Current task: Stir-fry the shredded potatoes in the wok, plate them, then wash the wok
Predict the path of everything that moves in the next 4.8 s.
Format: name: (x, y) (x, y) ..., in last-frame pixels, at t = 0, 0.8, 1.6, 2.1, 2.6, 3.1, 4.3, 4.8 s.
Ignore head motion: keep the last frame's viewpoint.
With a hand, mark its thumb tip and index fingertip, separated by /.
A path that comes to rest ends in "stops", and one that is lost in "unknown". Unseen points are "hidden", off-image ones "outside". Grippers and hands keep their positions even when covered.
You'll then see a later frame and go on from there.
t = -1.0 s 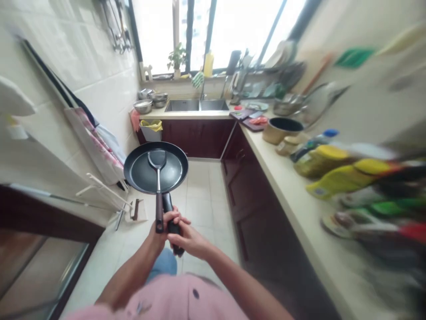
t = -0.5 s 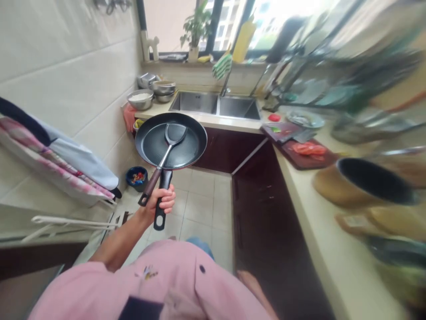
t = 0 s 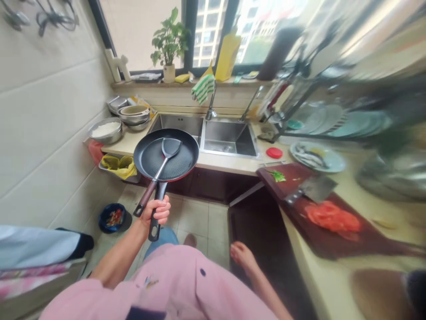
black frying pan with red outside: (166, 155) (182, 117) (186, 118) (187, 119) (187, 121) (187, 118) (180, 125) (176, 129)
black spatula with steel shaft: (160, 171) (177, 126) (183, 127) (185, 128) (198, 125) (197, 119) (187, 136) (199, 126)
chrome faucet handle: (213, 114) (215, 114) (218, 116) (221, 119) stops
left hand: (166, 203)/(161, 204) (180, 143)/(179, 144) (190, 140)/(188, 142) (191, 141)/(189, 143) (190, 144)/(189, 146) (191, 143)/(188, 146) (187, 150)/(186, 153) (187, 154)/(185, 156)
right hand: (221, 213)/(221, 212) (212, 119)/(221, 113) (214, 114)/(215, 120) (202, 117)/(202, 116) (211, 127)/(206, 129) (212, 118)/(206, 120) (199, 144)/(195, 135) (215, 115)/(210, 117)

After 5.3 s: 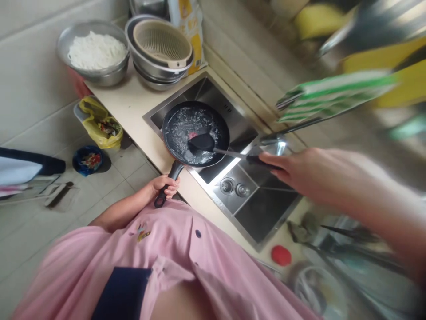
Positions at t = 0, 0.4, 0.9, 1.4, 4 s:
black frying pan with red outside: (196, 134) (196, 135) (196, 135) (199, 135) outside
black spatula with steel shaft: (231, 154) (205, 147) (229, 169) (224, 146) outside
left hand: (177, 186)/(175, 184) (178, 186)/(175, 183) (178, 186)/(174, 184) (180, 182)/(175, 179) outside
right hand: (270, 169)/(261, 156) (231, 166)/(223, 152) (271, 191)/(263, 173) (244, 174)/(242, 164) outside

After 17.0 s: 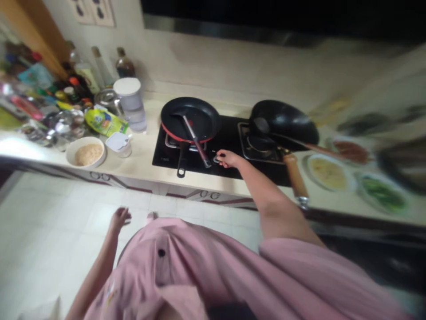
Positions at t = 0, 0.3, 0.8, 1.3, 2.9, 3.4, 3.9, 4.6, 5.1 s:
black spatula with steel shaft: (192, 135) (192, 135) (192, 135) (192, 135) (192, 135) (192, 135) (192, 135) (211, 122) (190, 123)
stove knob: (217, 160) (224, 164) (227, 167) (228, 167) (239, 165) (237, 165) (229, 162) (217, 158) (217, 158)
left hand: (132, 203)/(132, 202) (175, 169)/(177, 173) (200, 173)/(197, 173) (184, 171)/(187, 176) (170, 246)/(171, 246) unknown
right hand: (215, 157)/(217, 156) (217, 162)/(222, 160) (222, 165)/(228, 162) (222, 165)/(228, 162) (234, 165)/(240, 163) (232, 165)/(239, 162) (228, 155)/(231, 157) (229, 139)/(232, 131) (207, 126)/(204, 125)

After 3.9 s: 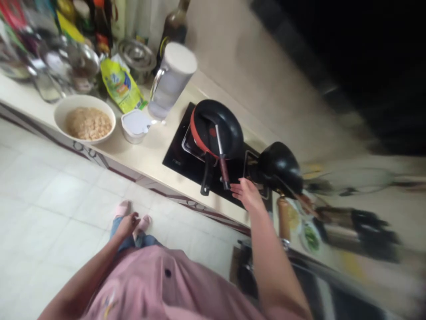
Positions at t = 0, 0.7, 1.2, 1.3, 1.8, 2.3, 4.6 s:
black spatula with steel shaft: (220, 147) (248, 142) (226, 133) (231, 126) (237, 144) (252, 151) hidden
stove knob: (232, 182) (226, 175) (226, 175) (226, 175) (226, 175) (226, 175) hidden
left hand: (142, 220)/(142, 219) (214, 174)/(202, 173) (210, 176)/(204, 175) (209, 176)/(203, 174) (206, 177)/(203, 175) (207, 176)/(204, 176) outside
right hand: (239, 177)/(238, 178) (260, 169)/(264, 160) (244, 146)/(240, 142) (239, 138)/(236, 140) (269, 157)/(255, 149) (272, 161)/(267, 157) (50, 224)/(65, 214)

